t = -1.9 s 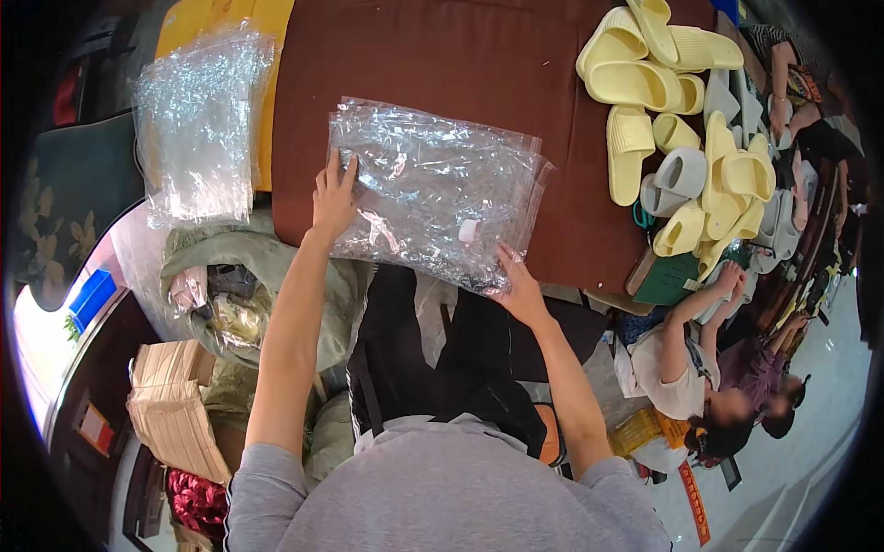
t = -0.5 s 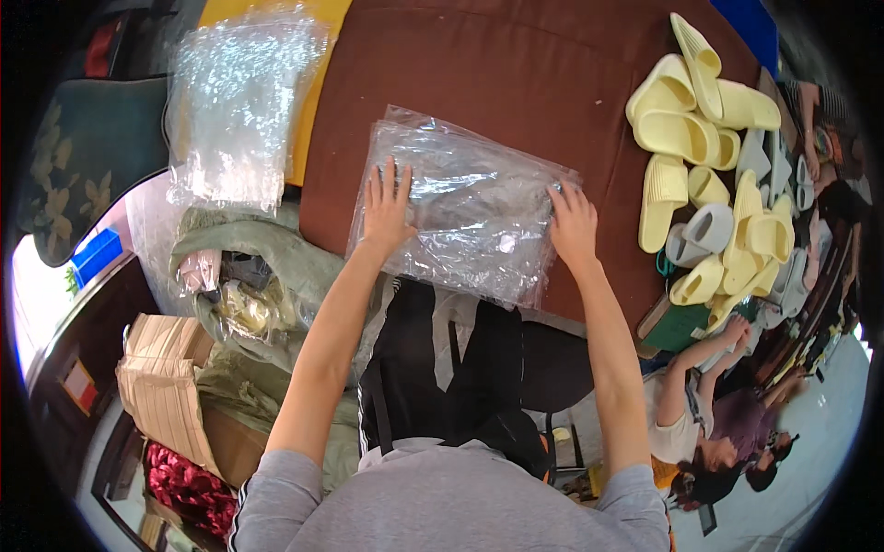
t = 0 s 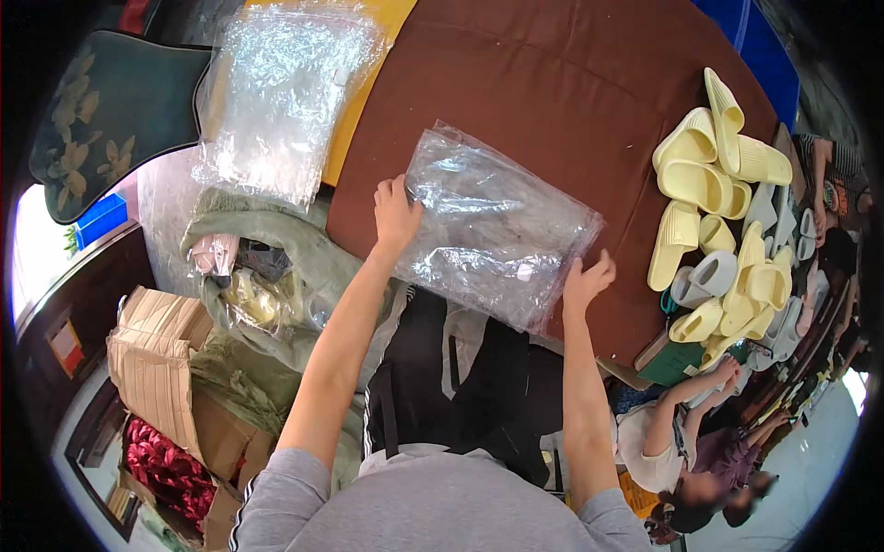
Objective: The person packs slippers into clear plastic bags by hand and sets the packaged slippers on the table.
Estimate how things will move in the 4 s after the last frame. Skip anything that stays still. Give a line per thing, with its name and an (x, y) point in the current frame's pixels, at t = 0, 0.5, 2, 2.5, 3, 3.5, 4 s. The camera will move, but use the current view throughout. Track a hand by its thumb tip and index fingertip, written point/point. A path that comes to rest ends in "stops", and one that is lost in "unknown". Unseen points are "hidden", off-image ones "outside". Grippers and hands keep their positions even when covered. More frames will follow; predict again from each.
stack of clear plastic bags: (493, 229) (482, 236) (277, 113) (276, 97) stops
pair of yellow slippers: (257, 301) (257, 301) (257, 301) (257, 301) (249, 299) (247, 305) (336, 306)
clear plastic bag: hidden hidden (246, 306) (246, 306) (242, 303) (238, 308) (312, 333)
left hand: (416, 203)/(401, 174) (408, 199)/(397, 174) (256, 172)/(260, 165) (317, 309)/(306, 304) (256, 290)/(256, 308) (266, 316)/(255, 314) (357, 355)/(333, 319)
right hand: (580, 261)/(607, 250) (520, 197)/(525, 173) (484, 265)/(474, 239) (516, 318)/(511, 299) (495, 303)/(490, 287) (478, 310)/(474, 295) (380, 380)/(340, 369)

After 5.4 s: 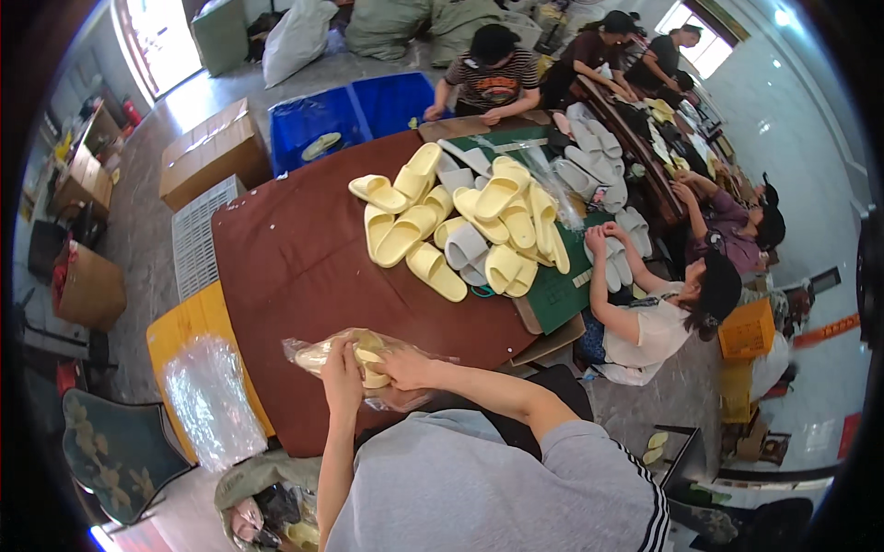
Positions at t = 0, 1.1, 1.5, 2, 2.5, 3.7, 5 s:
pair of yellow slippers: (345, 360) (345, 342) (346, 350) (376, 360) (445, 327) (512, 196) (512, 196)
clear plastic bag: (362, 366) (362, 349) (359, 350) (387, 368) (330, 364) (317, 347) (324, 372)
left hand: (347, 345)/(357, 342) (346, 341)/(359, 325) (237, 386)/(226, 363) (298, 369)/(300, 351) (253, 391)/(233, 365) (279, 411)/(255, 376) (307, 417)/(291, 393)
right hand: (391, 379)/(372, 364) (386, 360)/(362, 344) (402, 364)/(378, 351) (432, 374)/(398, 382) (503, 340)/(481, 330) (403, 303)/(397, 290) (354, 399)/(336, 379)

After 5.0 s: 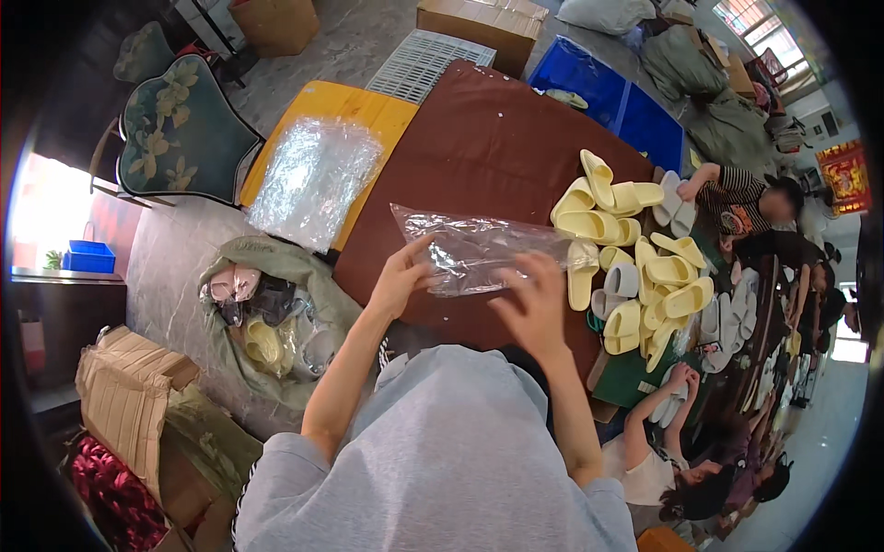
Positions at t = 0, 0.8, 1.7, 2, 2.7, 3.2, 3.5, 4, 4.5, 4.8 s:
clear plastic bag: (477, 253) (436, 254) (302, 142) (316, 169) (319, 182) (319, 182) (319, 182) hidden hidden hidden
pair of pink slippers: (233, 283) (233, 283) (233, 283) (233, 283) (233, 283) (243, 283) (259, 295) (337, 278) (452, 269) (464, 274)
clear plastic bag: (233, 283) (233, 283) (233, 283) (233, 283) (233, 283) (243, 284) (254, 298) (340, 274) (467, 268) (469, 252)
left hand: (430, 269)/(435, 239) (389, 243)/(377, 204) (244, 213)/(220, 191) (283, 215)/(266, 197) (271, 288)/(267, 299) (258, 298)/(257, 301) (270, 339)/(261, 334) (283, 334)/(279, 301) (365, 272)/(375, 224) (386, 269)/(402, 211)
right hand: (499, 299)/(510, 272) (549, 265)/(548, 269) (383, 101)/(393, 87) (432, 226)/(433, 219) (453, 273)/(452, 268) (465, 300)/(465, 295) (456, 293)/(455, 289) (473, 253)/(465, 244) (522, 301)/(511, 302) (510, 282)/(502, 276)

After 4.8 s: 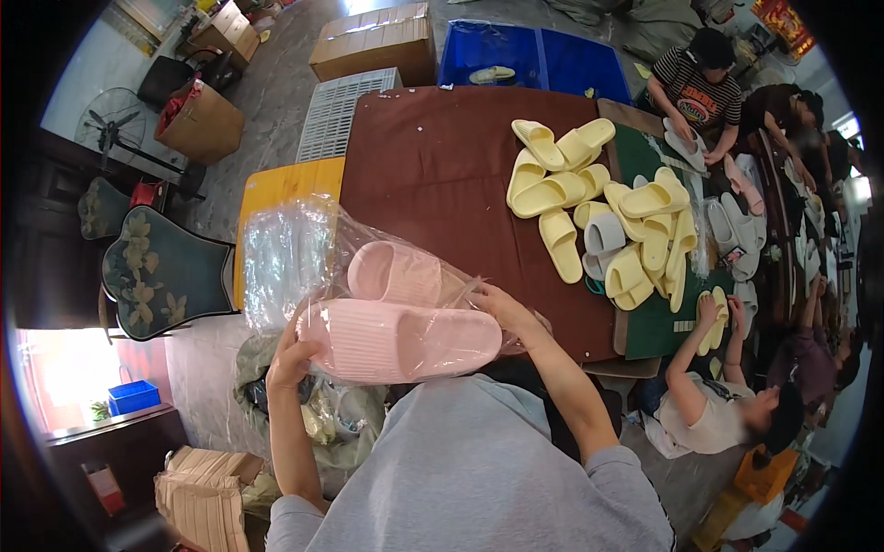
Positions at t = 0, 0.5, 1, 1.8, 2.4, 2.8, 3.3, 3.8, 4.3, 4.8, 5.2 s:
pair of pink slippers: (401, 317) (388, 297) (461, 265) (613, 269) (631, 184) (616, 169) stops
clear plastic bag: (387, 301) (390, 291) (415, 271) (424, 240) (392, 272) (374, 297) (373, 300) (360, 294) (272, 252) (285, 270) (291, 267)
left hand: (313, 350)/(317, 291) (305, 346)/(305, 294) (338, 322)/(339, 296) (308, 268)/(314, 271) (346, 300)/(346, 287) (333, 340)/(329, 315) (303, 310)/(302, 302) (300, 338)/(307, 323) (256, 319)/(261, 311) (280, 327)/(285, 320) (310, 364)/(307, 369)
right hand: (465, 298)/(461, 292) (458, 300)/(454, 265) (514, 302)/(524, 275) (633, 313)/(645, 304) (584, 215)/(586, 199) (398, 237)/(383, 219) (392, 273)/(388, 266) (385, 248)/(382, 244) (372, 265)/(360, 254) (426, 338)/(420, 331) (433, 340)/(429, 335)

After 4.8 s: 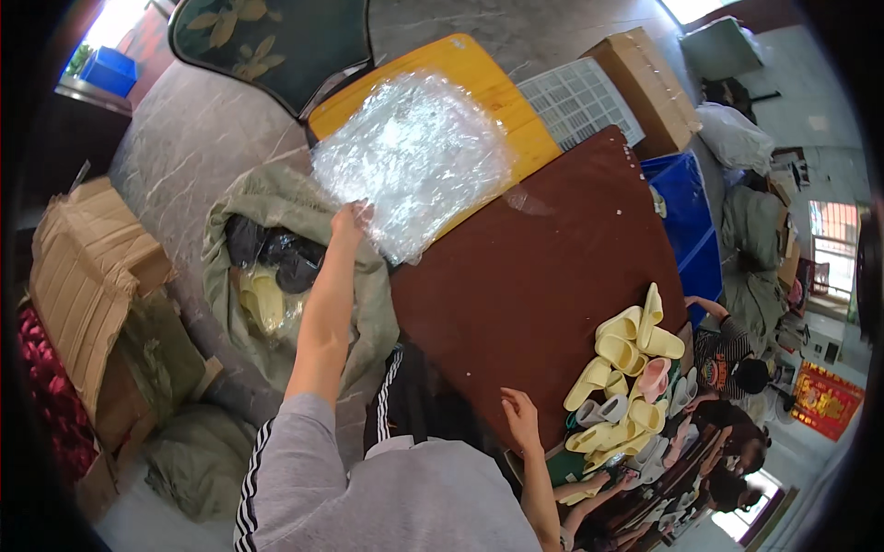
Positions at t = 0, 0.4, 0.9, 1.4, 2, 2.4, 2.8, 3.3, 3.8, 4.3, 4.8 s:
pair of black slippers: (296, 259) (296, 259) (306, 254) (322, 296) (511, 412) (550, 425) (585, 443) (601, 454) (627, 479) (607, 500) (623, 480)
clear plastic bag: (296, 259) (296, 259) (306, 254) (313, 289) (498, 390) (538, 398) (564, 414) (583, 415) (599, 427) (580, 401) (572, 367)
left hand: (349, 202)/(360, 202) (344, 272)/(333, 268) (291, 276)/(298, 279) (293, 335)/(285, 316) (411, 410)/(436, 374) (524, 445)/(558, 384) (561, 436)/(588, 390) (558, 387)/(569, 360) (570, 367)/(564, 370) (611, 357)/(603, 359) (573, 338)/(573, 326)
right hand: (506, 402)/(505, 390) (497, 395)/(494, 386) (486, 396)/(483, 387) (477, 394)/(476, 384) (558, 411)/(550, 399) (534, 422)/(532, 399) (571, 436)/(582, 409) (580, 473)/(598, 449) (590, 478)/(609, 465) (583, 499)/(599, 485) (596, 491)/(599, 491)

